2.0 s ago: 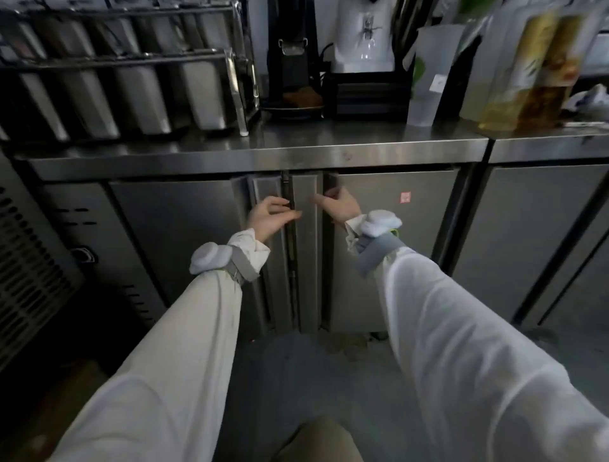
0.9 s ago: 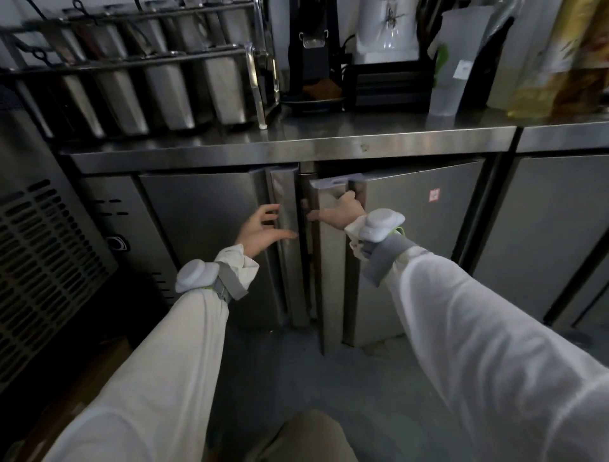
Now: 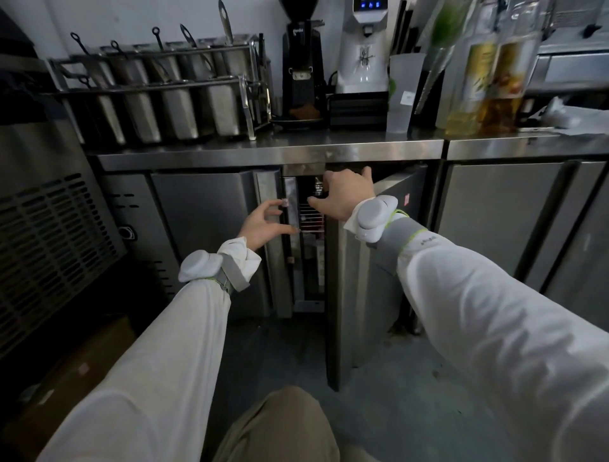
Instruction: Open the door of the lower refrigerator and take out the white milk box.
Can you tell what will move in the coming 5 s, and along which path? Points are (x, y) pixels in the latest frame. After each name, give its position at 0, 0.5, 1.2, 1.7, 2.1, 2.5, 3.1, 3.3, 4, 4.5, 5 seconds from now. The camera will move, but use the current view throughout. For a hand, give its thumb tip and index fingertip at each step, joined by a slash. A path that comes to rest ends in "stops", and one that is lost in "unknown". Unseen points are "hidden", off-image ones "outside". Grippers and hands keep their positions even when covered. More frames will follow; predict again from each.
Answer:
stainless steel fridge door: (378, 271) (485, 276) stops
white milk carton: hidden (328, 263) (328, 263) (328, 263) (327, 259) (327, 260) (328, 262) (327, 263) (332, 260) (331, 253) (342, 232)
left hand: (297, 231)/(285, 205) (304, 238)/(290, 213) (321, 260)/(307, 237) (326, 264)/(313, 249) (338, 264)/(324, 257) (338, 258)/(322, 253) (339, 256)/(322, 253) (337, 257)/(323, 247) (337, 258)/(325, 244) (334, 249)/(325, 235) (347, 227)/(336, 208)
right hand: (307, 194)/(326, 188) (306, 243)/(326, 220) (334, 255)/(358, 244) (331, 259)/(344, 249) (335, 259)/(340, 253) (338, 261)/(338, 252) (342, 263)/(341, 252) (342, 261)/(345, 251) (344, 280)/(353, 269) (337, 281)/(349, 260) (336, 262)/(337, 247)

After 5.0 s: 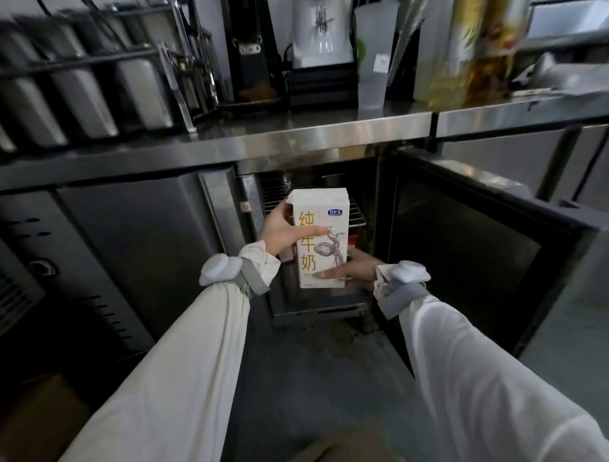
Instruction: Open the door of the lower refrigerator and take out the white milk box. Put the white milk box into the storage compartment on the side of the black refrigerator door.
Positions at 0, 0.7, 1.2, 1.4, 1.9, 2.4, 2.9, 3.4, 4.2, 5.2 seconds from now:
stainless steel fridge door: (476, 262) (476, 262) (428, 284) (428, 283) (404, 289) (346, 268) (341, 246) stops
white milk carton: (320, 238) (332, 194) (350, 198) (361, 204) (325, 210) (262, 215) (256, 217) (253, 153) outside hidden
left hand: (325, 234)/(309, 210) (344, 166)/(326, 162) (360, 164)/(347, 160) (371, 168)/(356, 162) (336, 172)/(320, 167) (268, 174)/(252, 168) (262, 180)/(246, 172) (254, 114)/(241, 115) outside unknown
right hand: (316, 280)/(315, 258) (335, 251)/(326, 238) (453, 204)/(463, 174) (500, 217)/(523, 188) (425, 212)/(442, 203) (300, 181)/(324, 179) (287, 211)/(281, 262) (266, 154)/(260, 204) outside unknown

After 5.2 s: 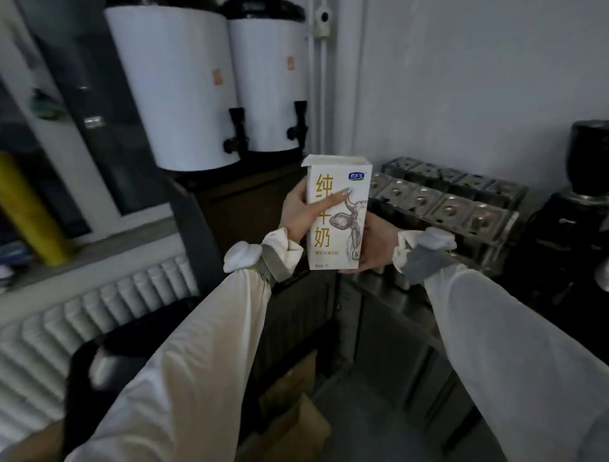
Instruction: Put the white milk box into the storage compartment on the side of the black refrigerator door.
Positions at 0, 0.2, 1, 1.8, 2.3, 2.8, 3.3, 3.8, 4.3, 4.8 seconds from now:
white milk carton: (337, 213) (260, 217) (7, 248) outside outside outside hidden hidden hidden hidden
left hand: (345, 198)/(333, 189) (265, 202)/(253, 192) (0, 232)/outside outside outside outside unknown
right hand: (347, 205)/(329, 240) (273, 211)/(257, 244) (14, 240)/(23, 279) outside outside outside unknown

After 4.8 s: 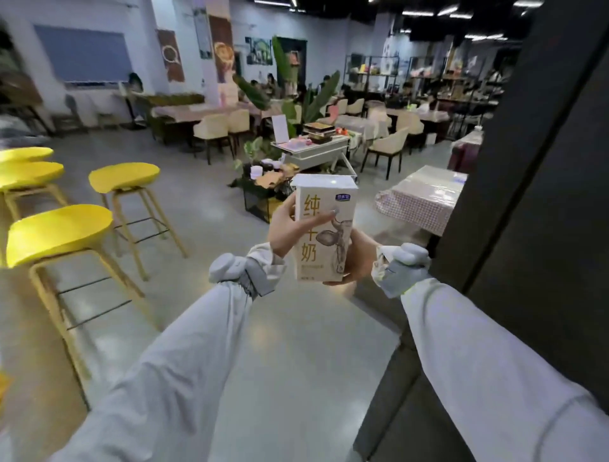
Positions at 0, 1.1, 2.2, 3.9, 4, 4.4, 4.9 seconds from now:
white milk carton: (324, 229) (383, 160) (408, 167) (444, 182) (436, 178) (409, 164) (387, 151)
black fridge door with paper sign: hidden (465, 168) (465, 168) (464, 184) (458, 179) (431, 155) (396, 125)
left hand: (332, 216)/(318, 202) (383, 153)/(384, 149) (400, 151)/(412, 147) (446, 173)/(459, 175) (439, 169)/(451, 170) (410, 154)/(423, 156) (388, 142)/(398, 142)
right hand: (323, 236)/(313, 252) (382, 159)/(377, 172) (414, 170)/(412, 190) (416, 245)/(414, 239) unknown

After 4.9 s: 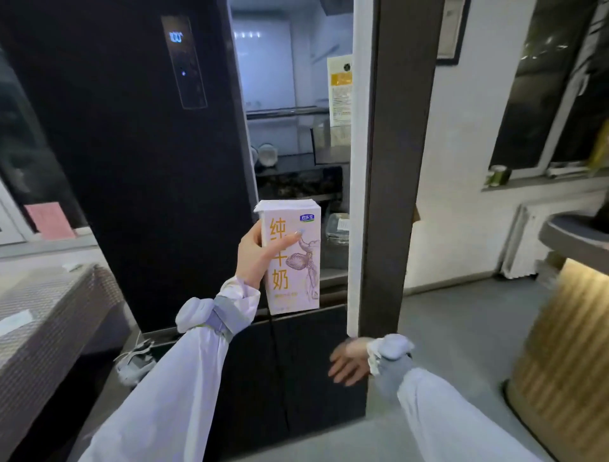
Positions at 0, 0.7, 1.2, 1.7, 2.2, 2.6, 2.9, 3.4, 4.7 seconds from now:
white milk carton: (290, 257) (285, 179) (281, 109) (306, 54) (347, 45) (370, 52) (382, 80) (387, 91) (373, 88)
black fridge door with paper sign: (390, 157) (422, 124) stops
left hand: (298, 236)/(289, 229) (292, 157)/(283, 152) (287, 80)/(278, 80) (312, 21)/(301, 31) (354, 14)/(337, 28) (384, 24)/(365, 36) (396, 60)/(379, 65) (404, 77)/(376, 74) (378, 120)/(349, 78)
right hand: (335, 361)/(333, 372) (289, 176)/(284, 174) (279, 112)/(290, 104) (318, 56)/(323, 57) (362, 47)/(362, 34) (389, 55)/(389, 40) (403, 87)/(402, 68) (400, 90)/(412, 90) (377, 109)/(396, 78)

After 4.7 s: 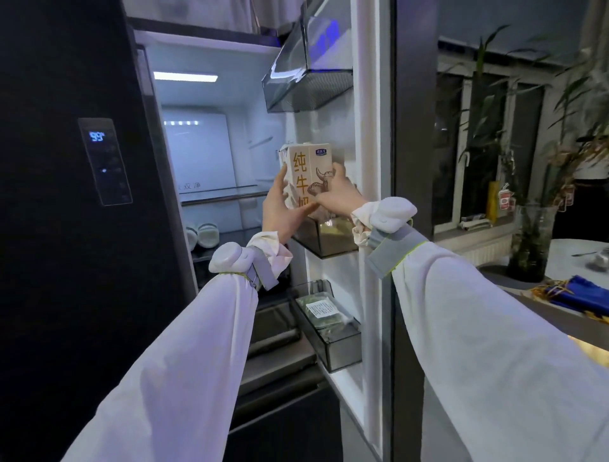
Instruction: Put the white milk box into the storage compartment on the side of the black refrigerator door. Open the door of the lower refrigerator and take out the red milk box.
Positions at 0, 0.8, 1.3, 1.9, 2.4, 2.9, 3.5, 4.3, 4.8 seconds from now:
white milk carton: (309, 181) (323, 191) hidden hidden hidden hidden hidden hidden hidden
black fridge door with paper sign: (362, 224) (357, 221) (303, 227) (262, 199) (260, 221) (260, 221) hidden hidden hidden
left hand: (318, 208)/(286, 170) (349, 266)/(302, 223) (262, 311)/(211, 269) (161, 326)/(127, 289) (274, 305)/(268, 289) (394, 259)/(387, 247) (406, 230)/(402, 226) (416, 206)/(413, 203) (461, 203)/(461, 200)
right hand: (316, 198)/(329, 170) (385, 261)/(412, 229) (298, 281)/(326, 244) (197, 297)/(213, 267) (303, 299)/(303, 290) (408, 259)/(410, 254) (416, 234)/(417, 231) (419, 208)/(422, 206) (463, 205)/(467, 203)

